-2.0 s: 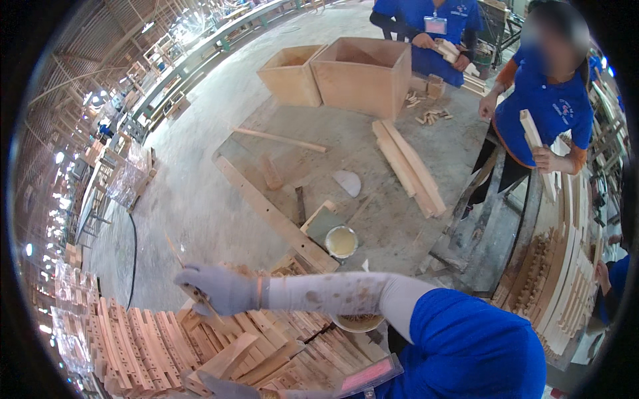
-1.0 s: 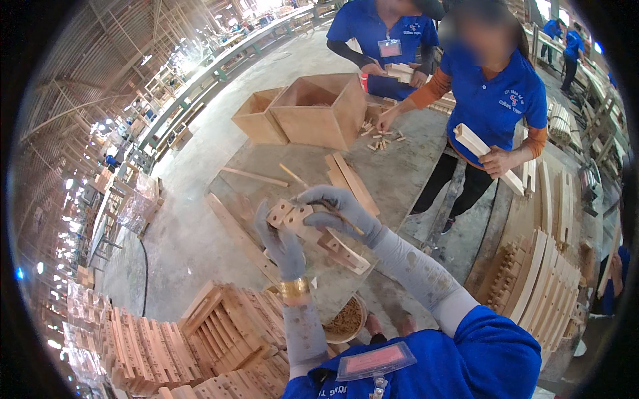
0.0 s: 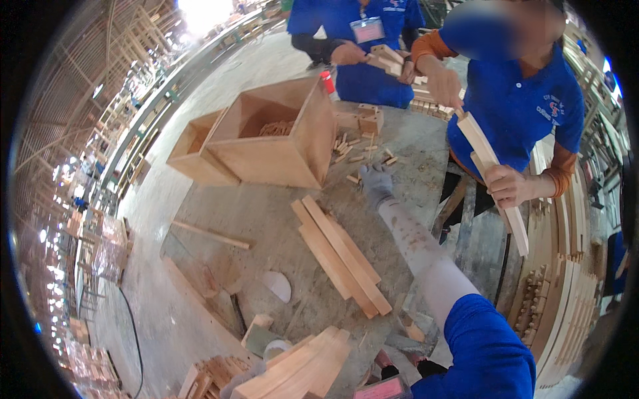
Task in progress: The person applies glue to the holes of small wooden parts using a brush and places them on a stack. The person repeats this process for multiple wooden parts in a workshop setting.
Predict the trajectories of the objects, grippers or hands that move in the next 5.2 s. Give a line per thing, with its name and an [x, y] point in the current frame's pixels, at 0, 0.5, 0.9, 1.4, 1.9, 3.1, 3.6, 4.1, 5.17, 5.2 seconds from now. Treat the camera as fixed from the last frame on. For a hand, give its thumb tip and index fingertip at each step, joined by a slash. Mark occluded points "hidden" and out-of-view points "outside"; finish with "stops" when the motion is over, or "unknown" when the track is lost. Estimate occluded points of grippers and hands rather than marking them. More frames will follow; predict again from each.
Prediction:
thin wooden glue stick: [382, 248] [384, 223] [375, 201] [379, 227] [384, 266] [285, 339] [296, 354] outside outside outside
pair of curved drilled wooden parts: [298, 369] [288, 380] [287, 388] [306, 357] [283, 384] outside outside outside outside outside
left hand: [298, 364]/[225, 365] [293, 384]/[225, 380] [287, 385]/[222, 389] [281, 357]/[220, 365] [289, 380]/[223, 390] outside outside outside outside outside
right hand: [364, 178]/[364, 172] [375, 245]/[374, 235] [378, 189]/[380, 182] [388, 146]/[385, 138] [380, 270]/[376, 262] [279, 358]/[283, 352] [295, 352]/[294, 353] outside outside outside

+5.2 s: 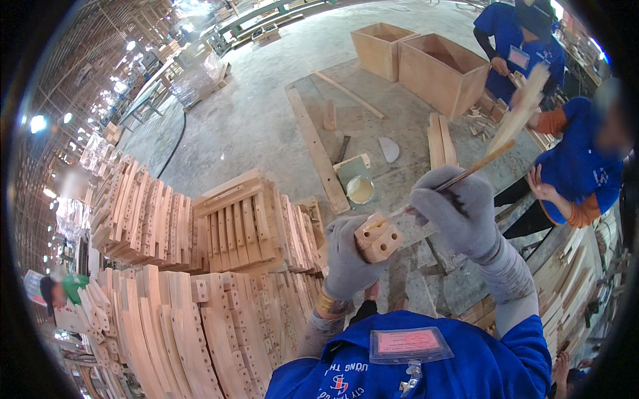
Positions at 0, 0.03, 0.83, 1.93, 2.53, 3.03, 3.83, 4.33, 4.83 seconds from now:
thin wooden glue stick: [449, 182] [452, 181] [440, 183] [369, 182] [397, 172] [397, 203] [410, 187] [400, 181] [414, 151]
pair of curved drilled wooden parts: [378, 238] [378, 238] [377, 240] [327, 243] [333, 232] [344, 230] [340, 230] [337, 230] [295, 237]
left hand: [393, 252]/[366, 219] [393, 252]/[365, 219] [391, 252]/[362, 220] [344, 250]/[313, 231] [346, 240]/[320, 220] [360, 239]/[329, 213] [358, 238]/[326, 214] [353, 237]/[321, 215] [327, 239]/[284, 221]
right hand: [416, 196]/[417, 196] [419, 193]/[419, 194] [406, 208]/[408, 197] [362, 189]/[366, 188] [390, 169]/[385, 173] [371, 222]/[371, 212] [386, 198]/[388, 193] [374, 198]/[378, 192] [401, 151]/[395, 151]

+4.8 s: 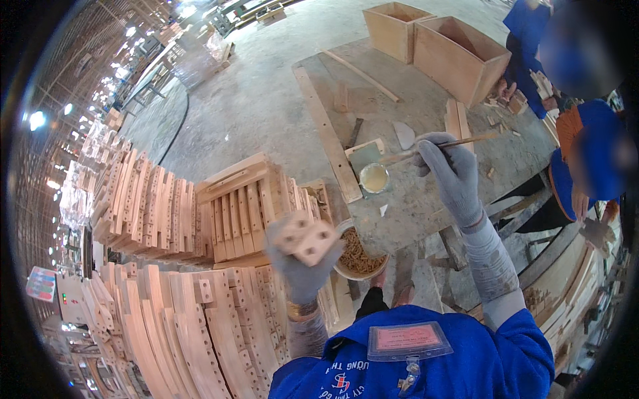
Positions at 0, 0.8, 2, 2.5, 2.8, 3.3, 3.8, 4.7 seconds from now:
thin wooden glue stick: [441, 146] [397, 202] [410, 179] [433, 202] [427, 215] [428, 216] [436, 212] [427, 195]
pair of curved drilled wooden parts: [306, 238] [340, 203] [317, 223] [333, 213] [334, 215] [332, 215] [332, 211] [326, 208]
left hand: [341, 240]/[293, 221] [381, 242]/[371, 221] [275, 223]/[289, 206] [285, 213]/[303, 194] [286, 215]/[304, 195] [279, 217]/[297, 195] [280, 212]/[301, 192] [275, 213]/[293, 193]
right hand: [427, 145]/[419, 143] [382, 231]/[379, 189] [407, 174]/[399, 176] [417, 207]/[404, 199] [403, 223]/[396, 214] [403, 219]/[396, 213] [422, 214]/[410, 209] [416, 196]/[409, 192]

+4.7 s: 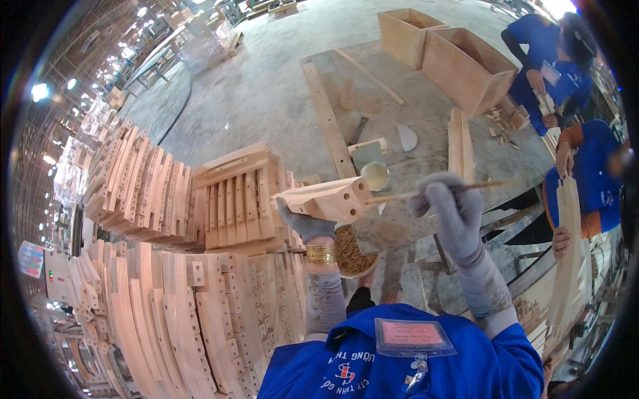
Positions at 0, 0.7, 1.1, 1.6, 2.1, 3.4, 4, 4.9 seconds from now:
thin wooden glue stick: [435, 192] [401, 181] [416, 170] [427, 188] [432, 190] [422, 220] [395, 178] [402, 194]
pair of curved drilled wooden parts: [327, 200] [310, 216] [314, 211] [324, 205] [322, 207] [311, 206] stops
left hand: [275, 200]/[296, 182] [269, 215]/[287, 195] [269, 211]/[288, 194] [276, 203]/[293, 186] [267, 208]/[287, 187] [260, 205]/[278, 187] [266, 206]/[282, 189] [265, 208]/[282, 192]
right hand: [425, 191]/[418, 188] [391, 181]/[391, 180] [414, 167]/[405, 168] [408, 192]/[400, 185] [410, 192]/[402, 186] [398, 228]/[396, 215] [391, 181]/[392, 177] [395, 195]/[392, 192]

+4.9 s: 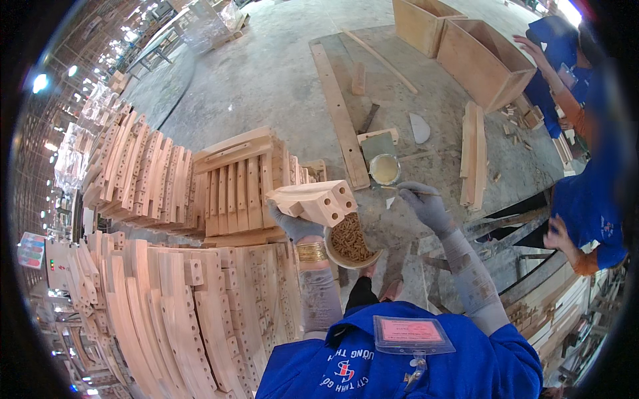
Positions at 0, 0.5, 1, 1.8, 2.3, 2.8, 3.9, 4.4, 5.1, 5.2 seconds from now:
thin wooden glue stick: [411, 191] [446, 220] [455, 244] [518, 250] [498, 252] [496, 234] [413, 220] [430, 225] [459, 201] [460, 199]
pair of curved drilled wooden parts: [316, 201] [325, 197] [327, 198] [407, 155] [448, 156] [462, 156] stops
pair of curved drilled wooden parts: hidden hidden hidden hidden hidden hidden [230, 161] [211, 178] [439, 189] [446, 188]
left hand: [266, 201]/[285, 183] [271, 195]/[292, 174] [270, 193]/[292, 170] [400, 134]/[395, 131] [464, 150]/[439, 139] [441, 141]/[424, 125] [254, 142]/[251, 132] [168, 152]/[127, 159] [444, 179]/[413, 138] [448, 180]/[411, 135]
right hand: [404, 192]/[401, 188] [438, 220]/[428, 213] [429, 248]/[428, 236] [507, 248]/[516, 235] [488, 257]/[495, 243] [487, 239]/[490, 224] [404, 234]/[405, 217] [413, 248]/[420, 226] [422, 227]/[455, 188] [427, 226]/[459, 188]

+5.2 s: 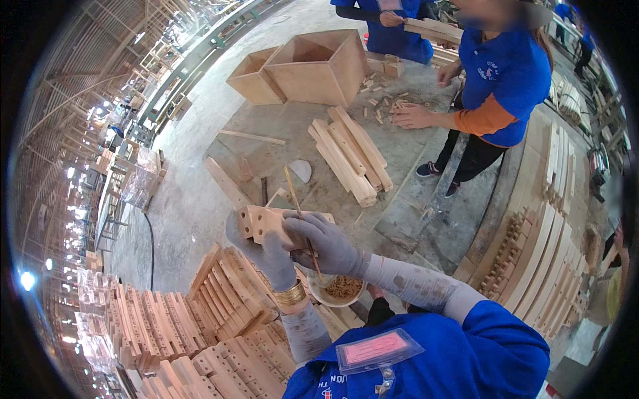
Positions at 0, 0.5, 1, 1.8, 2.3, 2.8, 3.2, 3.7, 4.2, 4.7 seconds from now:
thin wooden glue stick: [303, 221] [312, 233] [301, 210] [308, 199] [308, 213] [312, 229] [299, 201] [309, 219] [440, 252] [413, 223]
pair of curved drilled wooden parts: [280, 226] [271, 232] [285, 240] [287, 233] [277, 229] [280, 237] [281, 235] [276, 241] [278, 236] [287, 237]
left hand: [263, 227]/[235, 214] [255, 231]/[240, 225] [237, 251]/[236, 240] [269, 224]/[255, 209] [284, 243]/[266, 219] [273, 245]/[254, 220] [284, 252]/[250, 206] [308, 254]/[258, 213] [286, 243]/[255, 228] [286, 245]/[251, 227]
right hand: [295, 258]/[288, 219] [296, 245]/[293, 208] [286, 229]/[280, 200] [286, 225]/[289, 204] [290, 226]/[291, 205] [290, 226]/[288, 205] [290, 210]/[276, 199] [291, 223]/[293, 199] [428, 260]/[432, 243] [408, 231]/[406, 216]

